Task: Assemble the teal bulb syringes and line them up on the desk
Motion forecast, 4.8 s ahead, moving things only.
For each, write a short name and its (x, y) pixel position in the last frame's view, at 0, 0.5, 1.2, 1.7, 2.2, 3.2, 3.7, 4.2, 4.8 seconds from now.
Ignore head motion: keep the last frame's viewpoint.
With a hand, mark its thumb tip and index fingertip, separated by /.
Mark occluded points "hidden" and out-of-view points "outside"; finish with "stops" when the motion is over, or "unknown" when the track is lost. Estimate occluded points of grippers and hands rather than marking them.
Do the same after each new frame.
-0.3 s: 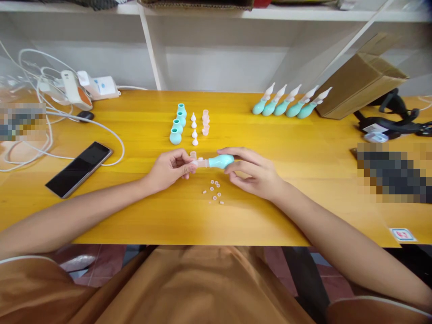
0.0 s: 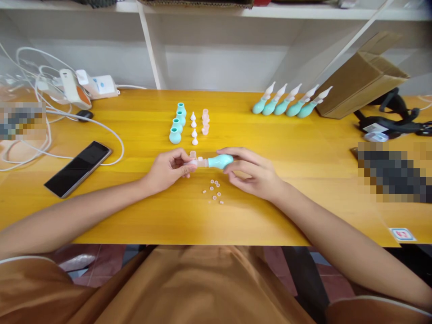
teal bulb syringe with white tip: (212, 163) (212, 163) (208, 166) (205, 165) (220, 114) (252, 95) (251, 97) stops
left hand: (200, 168)/(187, 166) (197, 169)/(187, 168) (196, 172)/(190, 171) (197, 171)/(192, 167) (181, 154)/(190, 149) (193, 167)/(196, 170) (195, 170)/(196, 175) (195, 170)/(196, 174) (185, 162)/(188, 158)
right hand: (227, 174)/(224, 176) (227, 176)/(223, 176) (226, 177)/(221, 179) (225, 177)/(217, 177) (231, 152)/(217, 139) (230, 119)/(239, 102) (229, 116)/(235, 112) (227, 119)/(235, 121) (201, 134)/(195, 135)

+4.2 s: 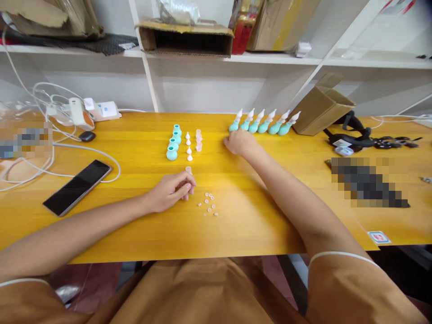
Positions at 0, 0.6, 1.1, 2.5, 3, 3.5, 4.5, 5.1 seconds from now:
white cone nozzle tip: (190, 157) (190, 157) (190, 157) (201, 186) (201, 189) stops
left hand: (191, 184)/(193, 188) (182, 177)/(185, 173) (188, 187)/(193, 184) (194, 188)/(194, 187) (195, 191)/(194, 190) (196, 191)/(193, 189) (197, 194)/(193, 190) (198, 194)/(192, 191)
right hand: (219, 138)/(226, 139) (196, 151)/(190, 152) (190, 157)/(190, 158) (207, 184)/(206, 183) (206, 187)/(205, 185) (204, 188)/(206, 187) stops

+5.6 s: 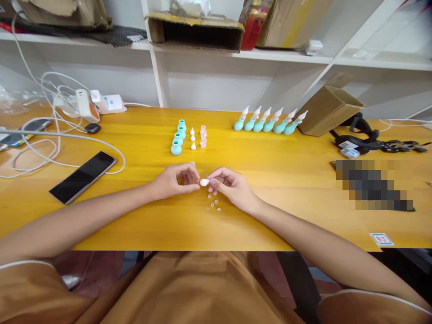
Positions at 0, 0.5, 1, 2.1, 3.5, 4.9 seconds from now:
translucent pink connector tube: (192, 165) (192, 168) (194, 172) (195, 177) hidden (204, 197)
left hand: (199, 186)/(196, 181) (187, 171)/(195, 164) (188, 172)/(196, 172) (195, 178)/(197, 175) (195, 208)/(211, 211) (207, 207)/(207, 188)
right hand: (209, 181)/(209, 180) (212, 174)/(212, 174) (220, 176)/(215, 176) (210, 189)/(207, 189) (208, 189)/(208, 189) (212, 194)/(208, 193)

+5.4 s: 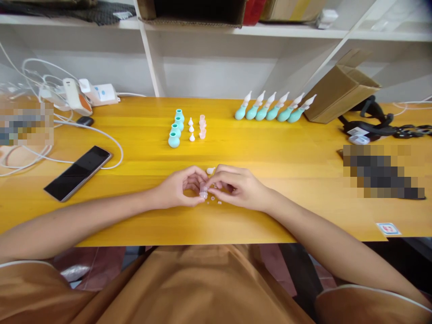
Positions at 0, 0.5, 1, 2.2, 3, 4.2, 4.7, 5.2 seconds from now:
translucent pink connector tube: (203, 192) (204, 192) (202, 185) (202, 181) (213, 175) (203, 181) (199, 175) (196, 173)
small clear valve ring: (205, 188) (206, 187) (203, 181) (203, 177) hidden hidden hidden hidden
left hand: (207, 202)/(207, 184) (207, 201)/(207, 184) (205, 194)/(204, 176) (204, 190)/(202, 173) (200, 185)/(206, 171) (202, 188)/(203, 178) (202, 181)/(197, 174) (202, 182)/(196, 176)
right hand: (211, 192)/(206, 190) (210, 192)/(206, 187) (212, 189)/(204, 184) (212, 189)/(204, 173) (211, 181)/(203, 162) (215, 170)/(204, 159) (213, 174)/(207, 171) (211, 171)/(206, 168)

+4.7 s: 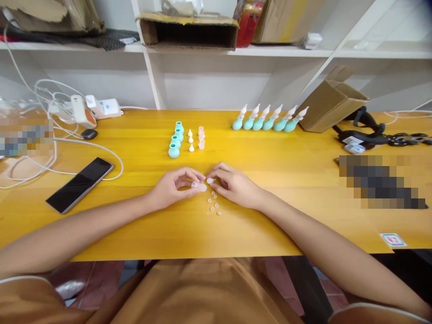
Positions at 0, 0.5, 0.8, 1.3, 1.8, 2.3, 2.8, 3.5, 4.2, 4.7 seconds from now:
white cone nozzle tip: (211, 180) (211, 178) (207, 186) (206, 188) (206, 189) (205, 190) (204, 189) (207, 191) (221, 175) (222, 174)
translucent pink connector tube: (199, 186) (195, 184) (198, 188) (198, 188) (198, 189) (198, 190) (197, 190) (198, 191) (211, 176) (211, 175)
teal rubber bulb: (173, 151) (173, 151) (173, 151) (173, 151) (173, 151) (173, 151) (173, 151) (173, 151) (174, 152) (182, 176)
left hand: (201, 192)/(197, 185) (202, 193)/(196, 187) (204, 198)/(196, 192) (204, 199)/(196, 193) (205, 195)/(195, 193) (204, 197)/(194, 194) (203, 195)/(194, 193) (206, 203)/(198, 190) (175, 155)/(167, 152) (181, 181)/(184, 174)
right hand: (212, 184)/(207, 181) (211, 182)/(206, 179) (210, 192)/(201, 186) (209, 193)/(200, 188) (208, 193)/(205, 190) (208, 195)/(203, 191) (206, 194)/(201, 190) (207, 188)/(221, 201) (224, 168)/(236, 186) (225, 167)/(237, 185)

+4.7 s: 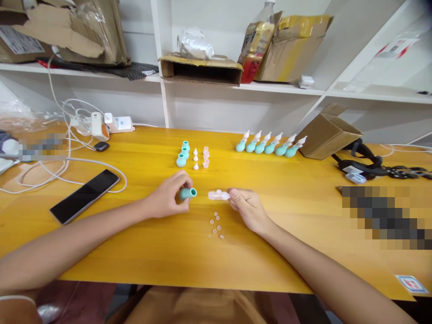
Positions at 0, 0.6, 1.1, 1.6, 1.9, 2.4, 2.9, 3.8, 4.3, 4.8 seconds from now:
white cone nozzle tip: (227, 195) (217, 205) (215, 209) (213, 212) (211, 213) (211, 214) (212, 215) (218, 229) (218, 232) (219, 228)
translucent pink connector tube: (216, 195) (209, 204) (208, 208) (206, 212) (205, 212) (204, 214) (205, 215) (211, 225) (210, 228) (210, 224)
teal rubber bulb: (187, 193) (193, 205) (191, 209) (191, 212) (190, 214) (190, 217) (191, 218) (199, 224) stops
left hand: (186, 199)/(189, 191) (195, 207)/(200, 207) (200, 212)/(200, 208) (200, 215)/(199, 211) (196, 214)/(197, 214) (196, 216)/(198, 215) (196, 217)/(198, 216) (208, 232)/(202, 221) (207, 237)/(203, 220) (208, 233)/(204, 219)
right hand: (230, 189)/(241, 208) (219, 201)/(232, 216) (215, 208)/(225, 220) (213, 211)/(223, 222) (212, 213)/(222, 223) (213, 214)/(221, 224) (214, 215)/(222, 225) (206, 241)/(221, 228) (206, 248)/(219, 230) (205, 242)/(218, 232)

